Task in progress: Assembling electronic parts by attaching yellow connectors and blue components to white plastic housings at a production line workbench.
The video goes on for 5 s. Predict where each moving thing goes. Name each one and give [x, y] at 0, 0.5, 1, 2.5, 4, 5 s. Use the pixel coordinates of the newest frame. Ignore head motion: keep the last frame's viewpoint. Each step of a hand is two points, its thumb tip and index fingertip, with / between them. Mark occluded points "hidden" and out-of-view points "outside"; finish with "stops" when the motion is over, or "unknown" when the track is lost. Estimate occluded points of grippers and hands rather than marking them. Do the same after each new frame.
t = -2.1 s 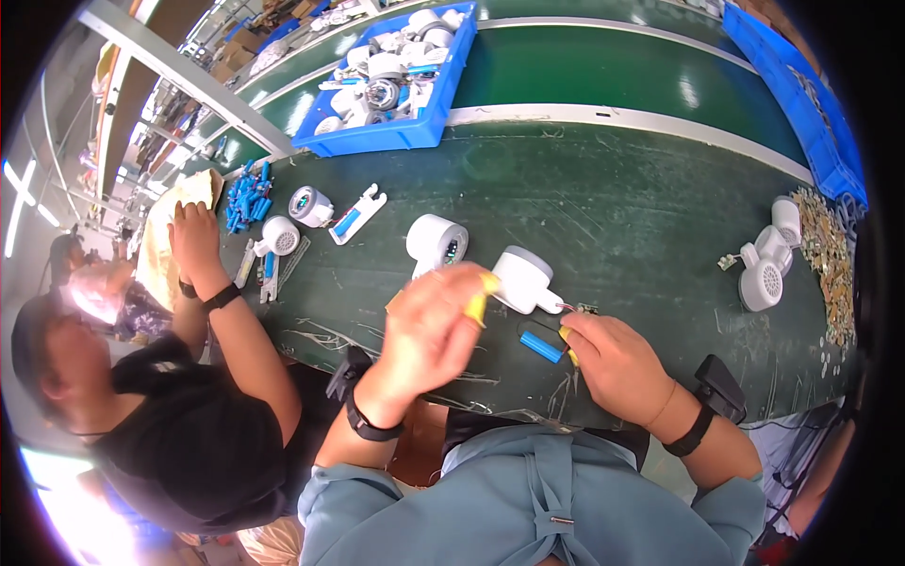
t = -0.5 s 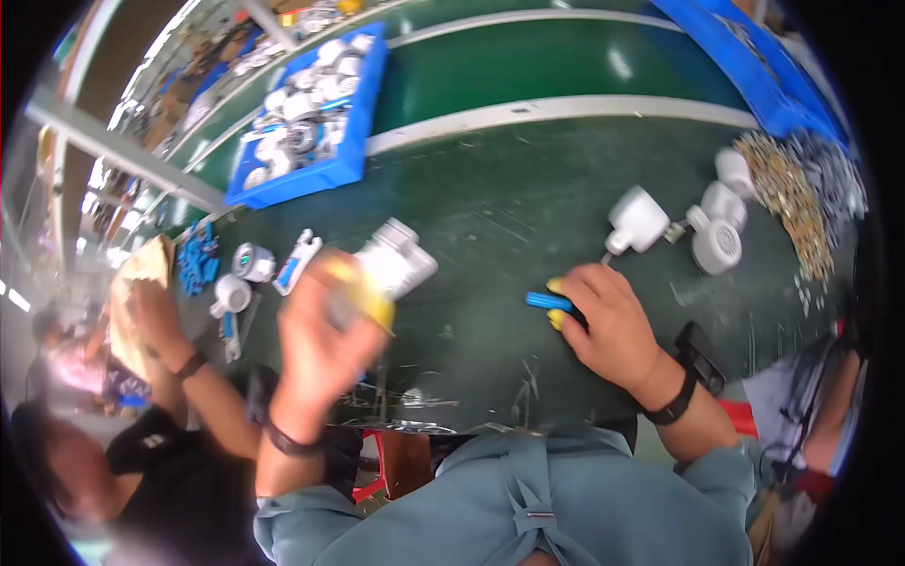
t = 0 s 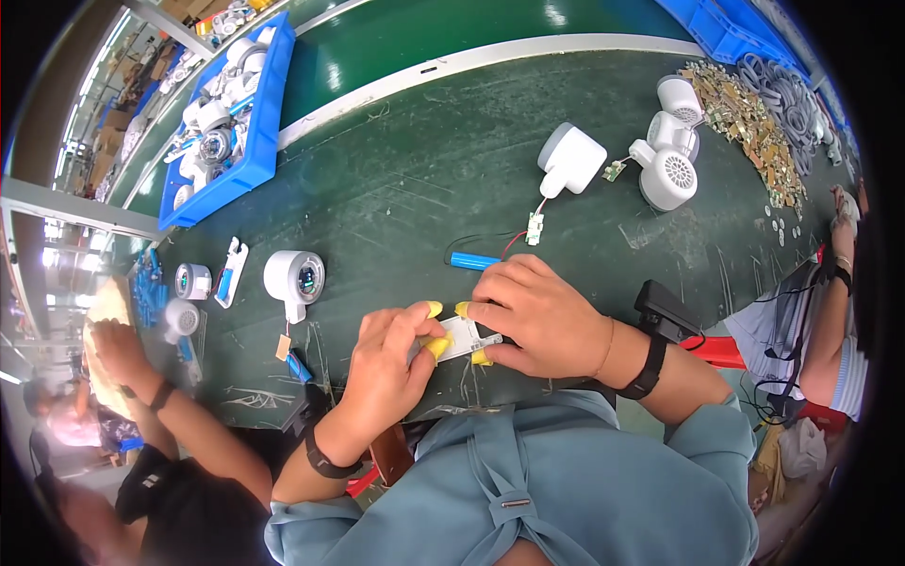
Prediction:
white fan head with circuit board: [571, 157] [571, 157] [571, 157] [535, 209] [162, 283] [172, 267]
blue battery: [475, 262] [475, 262] [475, 262] [442, 339] [138, 268] hidden
white plastic handle shell: [460, 337] [459, 335] [449, 337] [436, 343] hidden hidden
left hand: [425, 347]/[428, 307] [425, 341]/[439, 303] [413, 378]/[431, 362] [423, 365]/[394, 305] [135, 298]/[131, 288] [308, 330]/[275, 301]
right hand: [495, 355]/[474, 319] [494, 354]/[474, 321] [491, 351]/[470, 319] [487, 341]/[468, 316] [513, 331]/[478, 285] [516, 310]/[487, 291]

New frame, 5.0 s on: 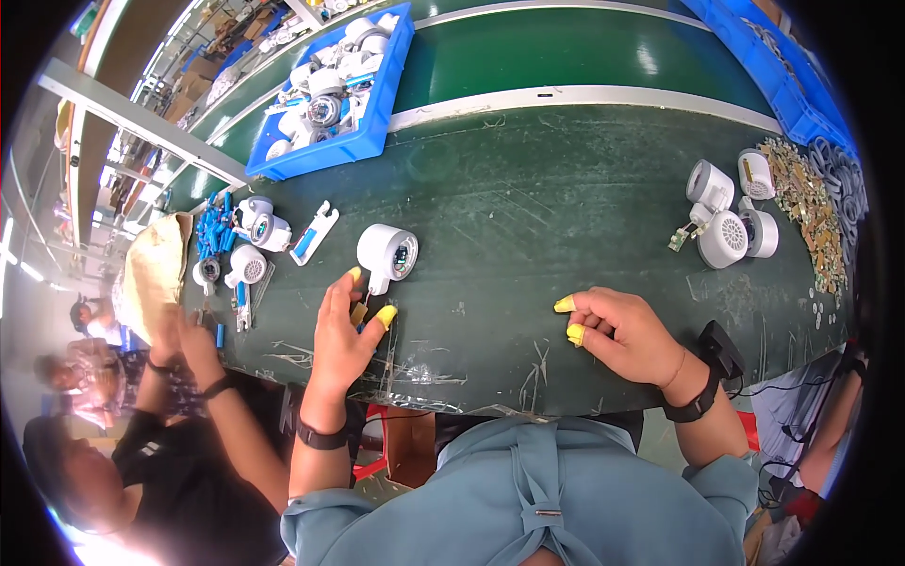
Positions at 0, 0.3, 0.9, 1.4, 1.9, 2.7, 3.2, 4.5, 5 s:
white fan head with circuit board: [387, 252] [471, 216] [574, 206] [504, 218] stops
blue battery: hidden hidden [485, 275] hidden hidden [400, 269] stops
left hand: [379, 309]/[355, 273] [441, 264]/[436, 233] [494, 281]/[503, 231] [440, 270]/[437, 238] [449, 257]/[434, 216] [445, 226]/[432, 208] [432, 205]/[429, 209] [233, 238]/[223, 242] [137, 184]/[143, 185]
right hand: [585, 332]/[564, 309] [577, 332]/[564, 310] [570, 336]/[558, 314] [683, 252]/[686, 225] [648, 268]/[637, 249] [629, 261]/[627, 226] [629, 262]/[625, 227] [622, 271]/[616, 244] [616, 268]/[610, 241]

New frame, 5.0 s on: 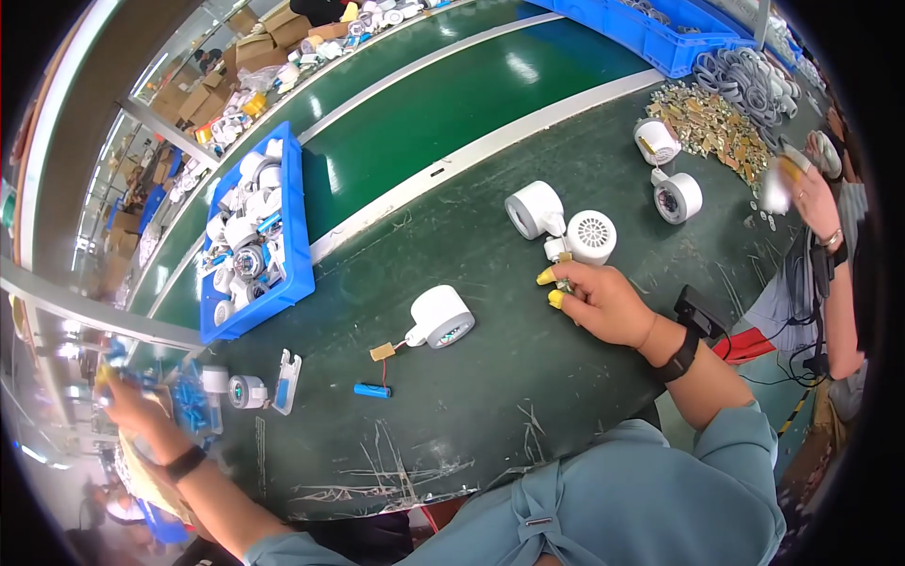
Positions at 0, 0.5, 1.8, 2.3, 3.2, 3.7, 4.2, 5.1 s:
white fan head with circuit board: [591, 236] [591, 236] [598, 262] [592, 272] [588, 281] [587, 289] [585, 296] [592, 288]
bunch of blue batteries: [110, 371] [431, 251] [463, 239] stops
blue battery: hidden hidden [476, 386] [488, 384] [511, 381] hidden hidden hidden
left hand: [106, 372]/[112, 371] [373, 251]/[365, 231] [473, 417]/[482, 397] [485, 360]/[485, 340] [526, 370]/[524, 354] [528, 369]/[529, 355] [526, 374]/[537, 355] [548, 385]/[555, 352]
right hand: [560, 302]/[545, 280] [566, 301]/[554, 283] [577, 339]/[565, 345] [568, 352]/[556, 358] [569, 359]/[556, 364] [569, 367]/[553, 372] [569, 372]/[553, 374] [567, 361]/[567, 359]

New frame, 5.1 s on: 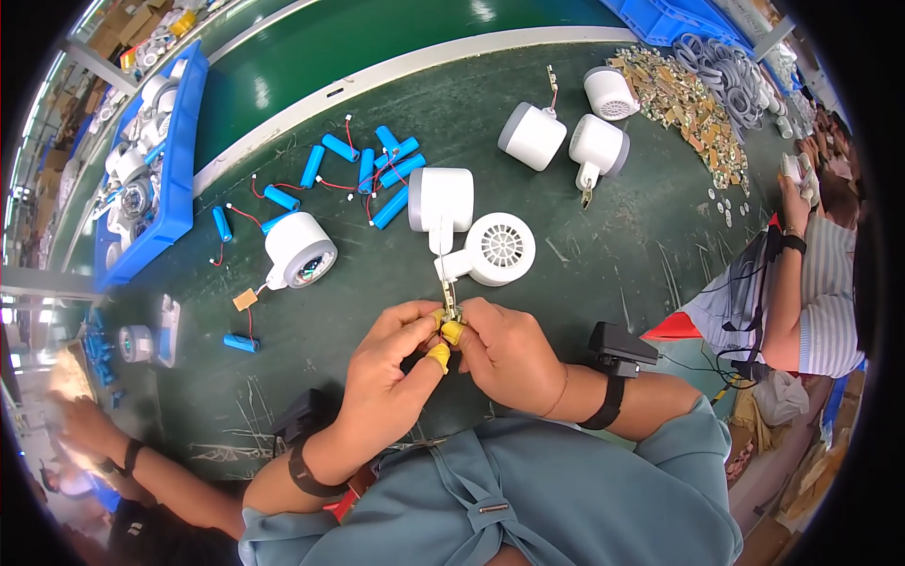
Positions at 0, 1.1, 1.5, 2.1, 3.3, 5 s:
white fan head with circuit board: [499, 249] [492, 253] [499, 230] [308, 345] [295, 352] [295, 352]
white fan head with circuit board: [440, 200] [440, 200] [440, 200] [460, 148] [475, 177] [472, 236]
left hand: [435, 357]/[446, 319] [431, 341]/[430, 322] [432, 336]/[420, 311] [246, 336]/[244, 313] [409, 353]/[418, 335] [431, 362]/[446, 348]
right hand: [461, 330]/[461, 327] [447, 352]/[466, 342] [448, 304]/[443, 274] [492, 231]/[508, 207] [490, 277]/[467, 279] [478, 347]/[480, 362]

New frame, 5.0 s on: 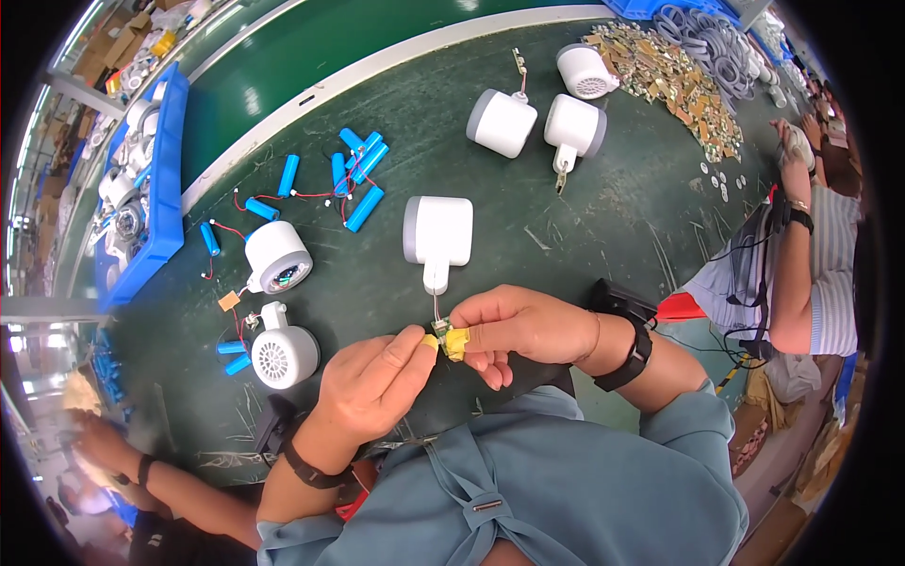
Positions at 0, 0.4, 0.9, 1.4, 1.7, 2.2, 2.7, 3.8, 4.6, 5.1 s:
white fan head with circuit board: [438, 231] [436, 237] [435, 221] [434, 220] [433, 221] [434, 225] [408, 271] [395, 367] [391, 317] [324, 326]
blue battery: hidden hidden [388, 369] [387, 365] [391, 355] [400, 357] hidden [285, 348] [285, 348] [255, 343]
left hand: [416, 359]/[426, 344] [412, 364]/[423, 354] [415, 350]/[413, 329] [408, 346]/[414, 326] [422, 339]/[421, 315] [427, 332]/[421, 313] [341, 348]/[341, 328] [349, 368]/[348, 362] [353, 363]/[338, 336] [292, 368]/[278, 346]
right hand: [460, 342]/[464, 357] [456, 348]/[466, 368] [452, 331]/[447, 332] [444, 337]/[448, 328] [443, 341]/[451, 327] [437, 346]/[447, 329] [453, 338]/[452, 327] [456, 335]/[456, 323] [418, 395]/[413, 384] [430, 361]/[427, 352]

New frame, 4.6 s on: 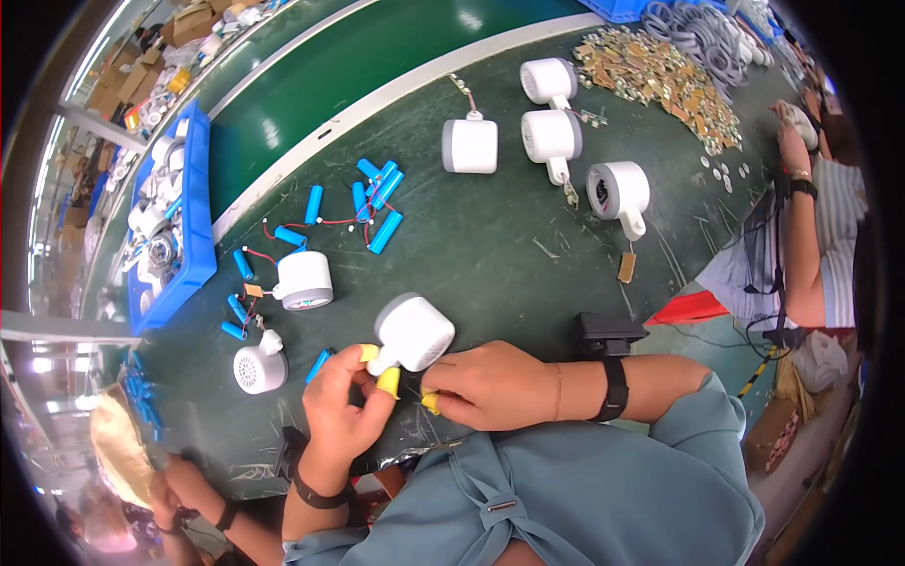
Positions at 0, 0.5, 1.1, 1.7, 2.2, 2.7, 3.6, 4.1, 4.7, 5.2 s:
white fan head with circuit board: [414, 331] [353, 342] [293, 339] stops
white fan head with circuit board: [470, 146] [470, 146] [470, 146] [481, 235] [457, 262] [453, 260] [454, 266] [455, 262] [451, 270] [453, 262]
blue battery: [318, 366] [289, 357] hidden hidden hidden hidden hidden hidden hidden hidden
blue battery: [385, 232] [385, 232] [389, 227] [394, 365] [399, 372] [405, 379] hidden hidden hidden hidden
left hand: [381, 375]/[366, 350] [324, 383]/[310, 361] [390, 261]/[373, 228] [394, 381]/[388, 346] [416, 351]/[417, 326] [429, 373]/[432, 353] [428, 372]/[426, 357] [429, 366]/[423, 356] [425, 372]/[425, 359] [435, 370]/[434, 355]
right hand: [442, 402]/[438, 393] [451, 369]/[449, 361] [446, 112]/[454, 110] [510, 344]/[475, 313] [489, 354]/[475, 352] [468, 360]/[455, 362] [465, 363]/[452, 351] [465, 355]/[452, 341] [465, 358]/[451, 346] [466, 354]/[456, 340]

